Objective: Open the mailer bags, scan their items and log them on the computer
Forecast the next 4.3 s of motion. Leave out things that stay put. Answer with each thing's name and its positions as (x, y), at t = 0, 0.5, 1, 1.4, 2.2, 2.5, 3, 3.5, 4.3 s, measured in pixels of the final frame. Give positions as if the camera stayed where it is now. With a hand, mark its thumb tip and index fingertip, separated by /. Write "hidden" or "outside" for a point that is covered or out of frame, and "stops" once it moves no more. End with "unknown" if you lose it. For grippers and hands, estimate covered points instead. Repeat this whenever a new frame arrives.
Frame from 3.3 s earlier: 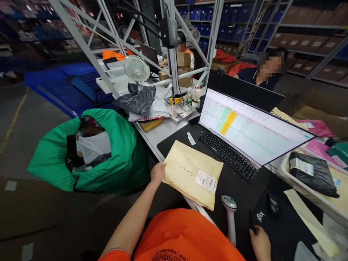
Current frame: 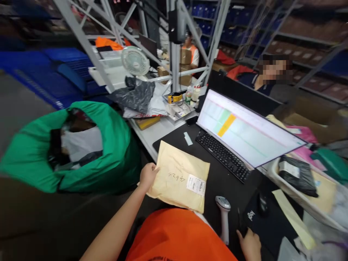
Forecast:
yellow padded mailer: (178, 176) (211, 167) (208, 170) (207, 169) (202, 176) (198, 172) (195, 172) (188, 171) (188, 162)
black utility knife: (239, 220) (255, 230) (279, 191) (224, 175) (300, 213) (258, 233) (253, 238) stops
left hand: (160, 167)/(156, 170) (211, 168)/(209, 172) (198, 161)/(196, 160) (188, 151)/(187, 150) (178, 170)/(177, 172) (185, 166)/(182, 160) (194, 156)/(189, 156) (171, 146)/(170, 148) (190, 167)/(192, 169)
right hand: (239, 222)/(246, 225) (252, 225)/(252, 224) (272, 198)/(267, 184) (237, 192)/(228, 172) (297, 224)/(300, 216) (260, 242)/(260, 235) (233, 196)/(228, 186) (197, 197)/(195, 201) (189, 188)/(185, 177)

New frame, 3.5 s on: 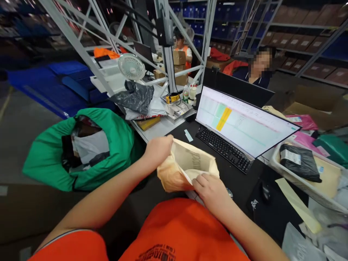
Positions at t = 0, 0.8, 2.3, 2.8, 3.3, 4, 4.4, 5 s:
yellow padded mailer: (188, 165) (188, 158) (208, 194) (181, 147) (182, 143) stops
pale yellow item in frosted plastic bag: hidden hidden hidden (229, 151) (192, 168) (194, 170) stops
gray handheld barcode scanner: (229, 194) (229, 194) (229, 194) (229, 194) (229, 194) (229, 199) (228, 206) (226, 213)
left hand: (170, 142)/(169, 145) (189, 160)/(191, 162) (178, 168)/(178, 166) (171, 160)/(174, 163) (168, 156)/(173, 157) (178, 171)/(177, 167) stops
right hand: (196, 185)/(195, 189) (191, 182)/(187, 172) unknown

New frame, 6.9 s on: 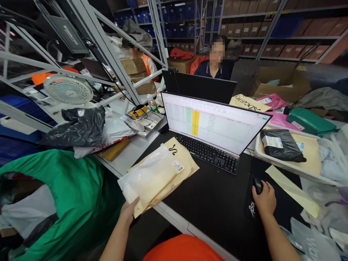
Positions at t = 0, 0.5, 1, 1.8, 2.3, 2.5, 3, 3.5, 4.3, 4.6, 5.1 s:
yellow padded mailer: (171, 173) (146, 166) stops
pale yellow item in frosted plastic bag: (151, 176) (117, 176) (122, 173) stops
left hand: (140, 196)/(137, 195) (112, 195)/(102, 193) (119, 190)/(104, 191) (182, 166)/(183, 163) stops
right hand: (254, 186)/(261, 181) (256, 189)/(263, 185) (255, 191)/(260, 185) (256, 185)/(260, 181) (255, 187)/(261, 183) (252, 189)/(260, 183) (250, 189)/(255, 179) (250, 189)/(254, 183) (254, 192)/(259, 184) stops

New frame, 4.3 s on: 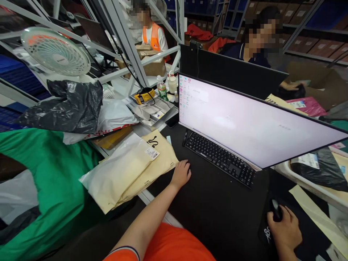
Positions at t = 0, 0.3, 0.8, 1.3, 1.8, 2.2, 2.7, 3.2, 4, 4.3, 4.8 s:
right hand: (273, 213)/(280, 205) (272, 213)/(279, 206) (273, 212)/(279, 206) (272, 211)/(279, 206) (275, 208)/(282, 204) stops

